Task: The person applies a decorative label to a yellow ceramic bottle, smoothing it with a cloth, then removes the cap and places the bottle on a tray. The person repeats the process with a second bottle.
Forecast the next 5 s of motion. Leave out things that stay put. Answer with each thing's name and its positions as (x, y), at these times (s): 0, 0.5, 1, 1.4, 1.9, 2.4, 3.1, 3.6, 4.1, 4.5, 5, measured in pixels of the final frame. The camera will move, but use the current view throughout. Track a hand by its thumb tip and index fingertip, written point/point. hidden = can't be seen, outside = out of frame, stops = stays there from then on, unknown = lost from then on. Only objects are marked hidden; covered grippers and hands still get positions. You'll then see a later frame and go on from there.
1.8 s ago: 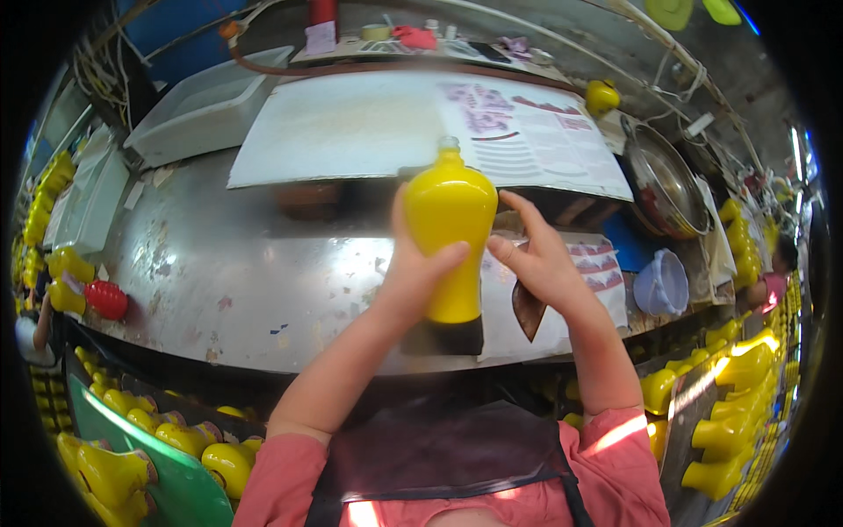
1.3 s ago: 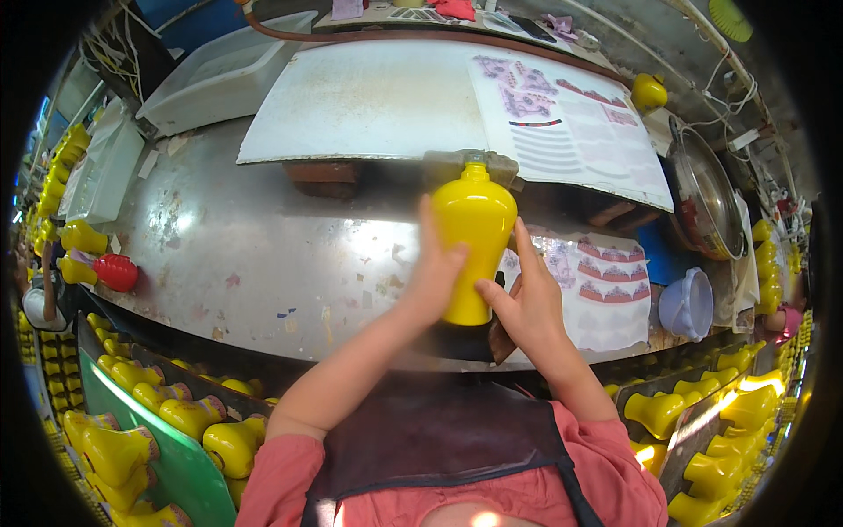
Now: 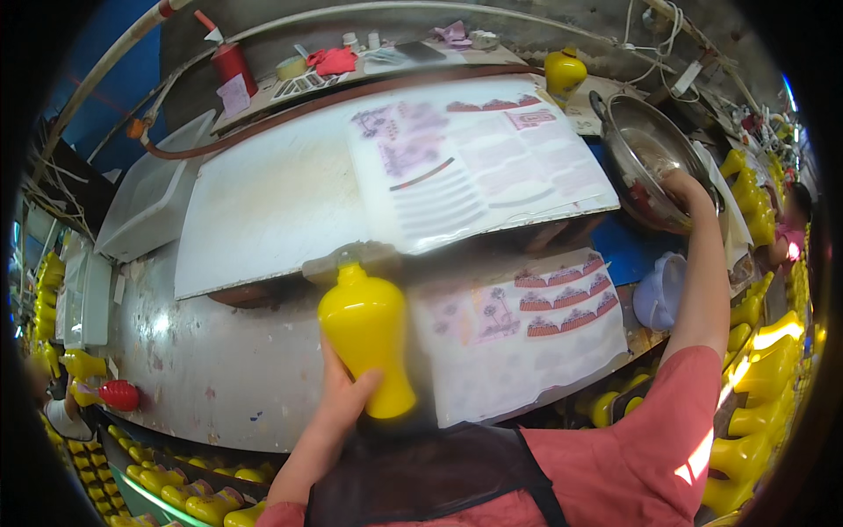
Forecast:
yellow ceramic bottle: (366, 337) (366, 337) (375, 335) (379, 330) (379, 329) (371, 328) (361, 328) (364, 327) (359, 347) (357, 356) (357, 356)
brown scraper card: hidden (658, 114) (615, 198) (554, 285) (462, 382) (545, 356) (551, 392) (556, 409) (561, 432) (523, 449) (524, 430)
red patterned decal strip: (573, 319) (573, 319) (573, 319) (573, 319) (573, 319) (573, 319) (575, 321) (574, 343) (565, 367) (499, 402) (451, 422)
left hand: (377, 369)/(336, 312) (372, 365)/(314, 316) (381, 367)/(328, 313) (386, 355)/(351, 300) (373, 344)/(344, 297) (373, 354)/(334, 303) (365, 360)/(327, 308) (367, 357)/(328, 302) (411, 396)/(394, 371) (496, 375)/(499, 359) (435, 395)/(440, 374)
right hand: (654, 185)/(660, 179) (621, 65)/(608, 68) (665, 136)/(669, 148) (586, 126)/(574, 128) (422, 317)/(415, 286) (528, 293)/(523, 286) (551, 340)/(546, 326) (535, 390)/(543, 362) (550, 387)/(552, 384) (511, 385)/(499, 357) (452, 405)/(449, 385)

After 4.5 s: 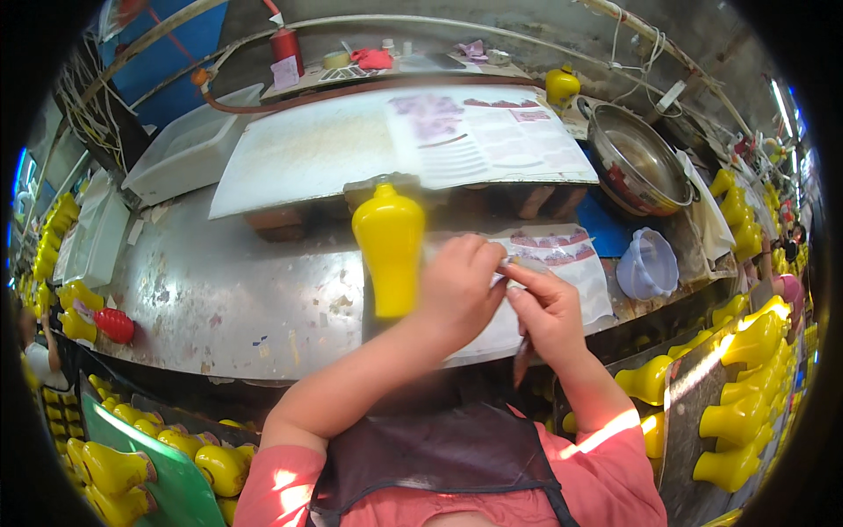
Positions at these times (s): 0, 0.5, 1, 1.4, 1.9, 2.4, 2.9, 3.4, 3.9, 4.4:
brown scraper card: (522, 360) (522, 336) (525, 345) (514, 336) (498, 334) (460, 344) (446, 350) hidden hidden hidden
red patterned decal strip: (502, 271) (468, 270) (402, 310) (385, 308) (398, 304) (397, 300) (394, 299) (392, 300) (397, 304) (398, 304)
left hand: (497, 279)/(500, 255) (451, 261)/(457, 239) (362, 289)/(352, 272) (350, 298)/(335, 280) (360, 306)/(347, 291) (384, 300)/(365, 264) (393, 305)/(372, 264) (375, 300)/(364, 266) (392, 299)/(368, 263) (393, 298)/(374, 263)
right hand: (509, 291)/(499, 266) (459, 304)/(456, 290) (465, 319)/(470, 318) (462, 298)/(470, 308) (457, 292)/(462, 293) (425, 297)/(433, 255) (412, 306)/(427, 257) (442, 314)/(431, 287) (432, 334)/(426, 292) (433, 333)/(427, 292)

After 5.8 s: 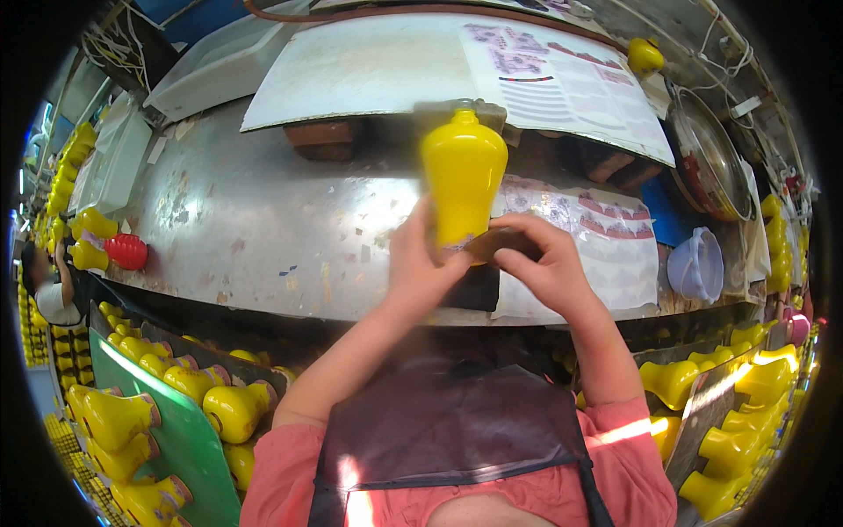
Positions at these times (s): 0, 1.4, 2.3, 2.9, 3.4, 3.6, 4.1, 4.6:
yellow ceramic bottle: (464, 179) (463, 179) (467, 180) (468, 180) (474, 180) (479, 178) (482, 173) (483, 172)
brown scraper card: (501, 245) (484, 215) (508, 237) (487, 342) (483, 302) (486, 302) (492, 299) (498, 300)
red patterned decal strip: (456, 248) (463, 249) (467, 248) (468, 248) (468, 249) (474, 247) (476, 242) (480, 240)
left hand: (469, 251)/(434, 195) (451, 284)/(433, 235) (457, 291)/(438, 241) unknown
right hand: (505, 248)/(502, 219) (494, 245)/(484, 221) (512, 230)/(515, 208) (481, 290)/(502, 233) (466, 256)/(502, 184) (469, 255)/(509, 184) (480, 251)/(514, 181) (483, 252)/(514, 182)

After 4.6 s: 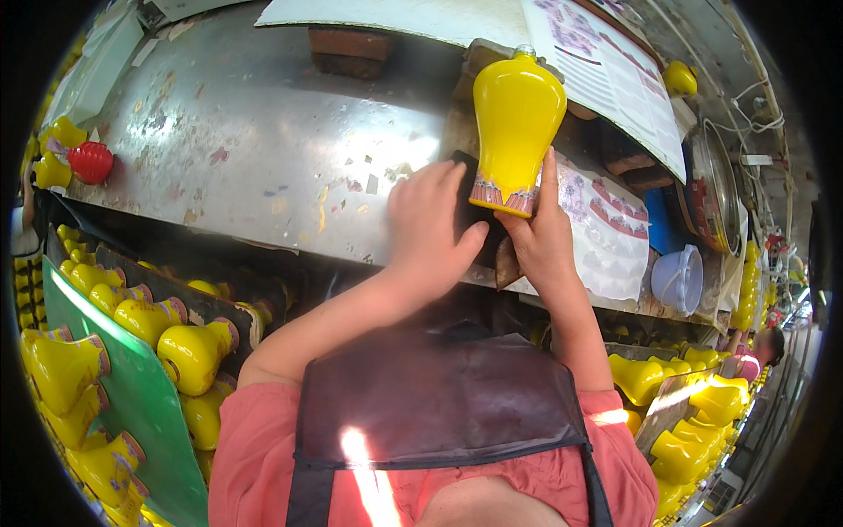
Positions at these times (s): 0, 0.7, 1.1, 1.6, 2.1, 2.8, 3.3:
brown scraper card: (507, 262) (501, 263) (525, 271) (529, 261) (538, 272) (525, 267) (524, 260)
left hand: (479, 230)/(462, 174) (483, 242)/(466, 176) (487, 215)/(509, 156) (490, 207)/(492, 131) (482, 201)/(463, 133) (489, 199)/(465, 128) (487, 209)/(473, 132)
right hand: (500, 209)/(548, 148) (492, 208)/(545, 149) (498, 217)/(538, 151) (512, 201)/(516, 175) (516, 204)/(510, 213) (515, 201)/(513, 209) (533, 202)/(532, 183)

